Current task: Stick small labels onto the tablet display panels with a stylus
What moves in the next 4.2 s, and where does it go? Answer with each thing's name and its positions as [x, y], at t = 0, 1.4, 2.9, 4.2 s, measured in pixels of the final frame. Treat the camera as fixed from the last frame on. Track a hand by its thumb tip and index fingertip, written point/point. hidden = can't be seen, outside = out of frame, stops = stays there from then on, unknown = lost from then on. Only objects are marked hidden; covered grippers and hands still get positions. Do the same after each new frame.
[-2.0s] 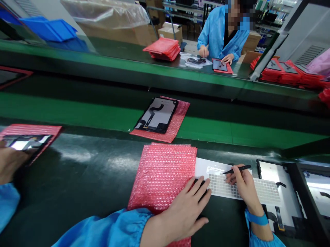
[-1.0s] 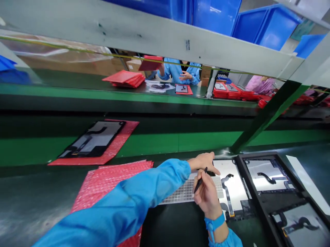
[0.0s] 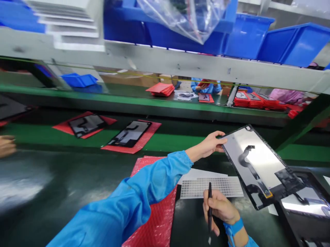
black tweezer-like stylus: [210, 209] [186, 174] [160, 174] [218, 180]
tablet display panel with flex cable: [260, 165] [155, 194] stops
left hand: [229, 140]/[225, 137] [165, 212]/[168, 206] [156, 221]/[156, 202] [183, 206]/[186, 192]
right hand: [209, 200]/[207, 208] [181, 171]/[185, 177] [153, 172]/[156, 177] [214, 175]/[216, 180]

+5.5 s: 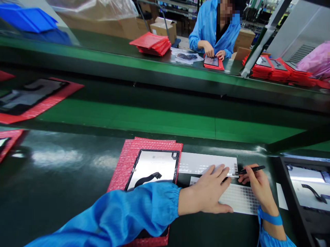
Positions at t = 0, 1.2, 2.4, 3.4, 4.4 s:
black tweezer-like stylus: [250, 170] [200, 175] [190, 169] [192, 168] [207, 170]
red bubble-wrap sleeve: [147, 185] [147, 185] [147, 185] [147, 185] [146, 194]
left hand: [234, 213]/[230, 179] [175, 224]/[175, 210] [172, 201]/[175, 180] [172, 201]/[176, 179] [117, 183]/[113, 194]
right hand: [245, 166]/[244, 168] [196, 171]/[198, 174] [184, 165]/[187, 169] [186, 163]/[189, 167] [203, 166]/[203, 168]

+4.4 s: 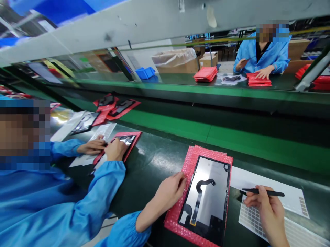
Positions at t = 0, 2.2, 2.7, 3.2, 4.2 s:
black tweezer-like stylus: [263, 192] hidden hidden [283, 189] outside
tablet display panel with flex cable: hidden outside hidden [245, 198] [194, 185]
red bubble-wrap sleeve: [203, 196] [179, 117] stops
left hand: [186, 178]/[183, 186] outside outside [259, 148]/[251, 147] [219, 160]/[219, 162]

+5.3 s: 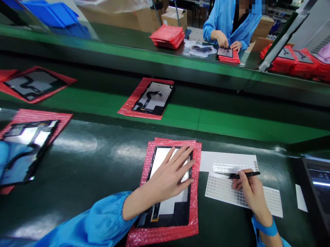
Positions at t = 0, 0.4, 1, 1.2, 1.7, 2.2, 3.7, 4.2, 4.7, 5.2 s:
black tweezer-like stylus: [244, 175] [246, 174] [243, 174] [244, 173] [194, 160] [166, 157] [167, 156] [189, 156] [250, 185] [251, 190]
left hand: [192, 177]/[196, 162] [206, 229]/[212, 201] [212, 234]/[214, 198] [212, 235]/[214, 198] [182, 208]/[184, 190] [176, 216]/[173, 181] [170, 213]/[171, 179] [168, 217]/[175, 173] [220, 190]/[218, 163] [224, 200]/[222, 166]
right hand: [240, 172]/[239, 174] [241, 171]/[240, 174] [240, 171]/[239, 174] [240, 169]/[238, 173] [189, 155]/[192, 159] [158, 153]/[164, 158] [158, 153]/[166, 157] [187, 150]/[187, 158] [242, 197]/[244, 185] [248, 201]/[247, 194]

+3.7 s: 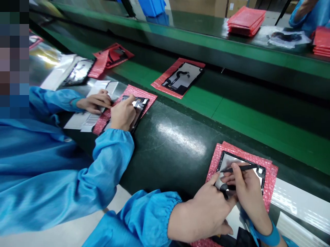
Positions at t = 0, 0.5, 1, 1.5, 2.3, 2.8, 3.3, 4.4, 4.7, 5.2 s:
black tweezer-like stylus: [238, 169] [285, 192] outside outside outside outside outside outside outside outside
full grid label sheet: [304, 235] [304, 235] outside outside outside outside [329, 213] outside stops
mostly empty white label sheet: [302, 204] [302, 204] [302, 204] [302, 204] [320, 223] [324, 197] outside outside outside outside
left hand: [233, 235]/[234, 194] [237, 244]/[240, 190] outside/[300, 206] outside/[299, 208] [288, 230]/[301, 211] [283, 203]/[286, 202] outside outside/[299, 246] outside outside
right hand: [233, 163]/[231, 166] [286, 184]/[274, 188] outside outside outside outside outside outside outside outside

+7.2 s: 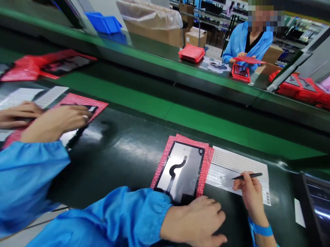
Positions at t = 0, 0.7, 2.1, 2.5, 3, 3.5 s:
black tweezer-like stylus: [247, 176] [214, 165] [215, 166] [218, 168] [231, 170] [230, 170]
red bubble-wrap sleeve: [180, 173] [180, 173] [180, 173] [180, 173] [179, 182] [179, 177]
left hand: outside/[217, 222] [193, 193]/[199, 180] [197, 198]/[199, 173] [195, 195]/[198, 171] [161, 164]/[156, 173] [163, 160]/[159, 165]
right hand: [245, 173]/[242, 175] [209, 160]/[209, 167] [209, 162]/[209, 167] [214, 163]/[213, 167] [227, 165]/[224, 167] [226, 165]/[224, 166]

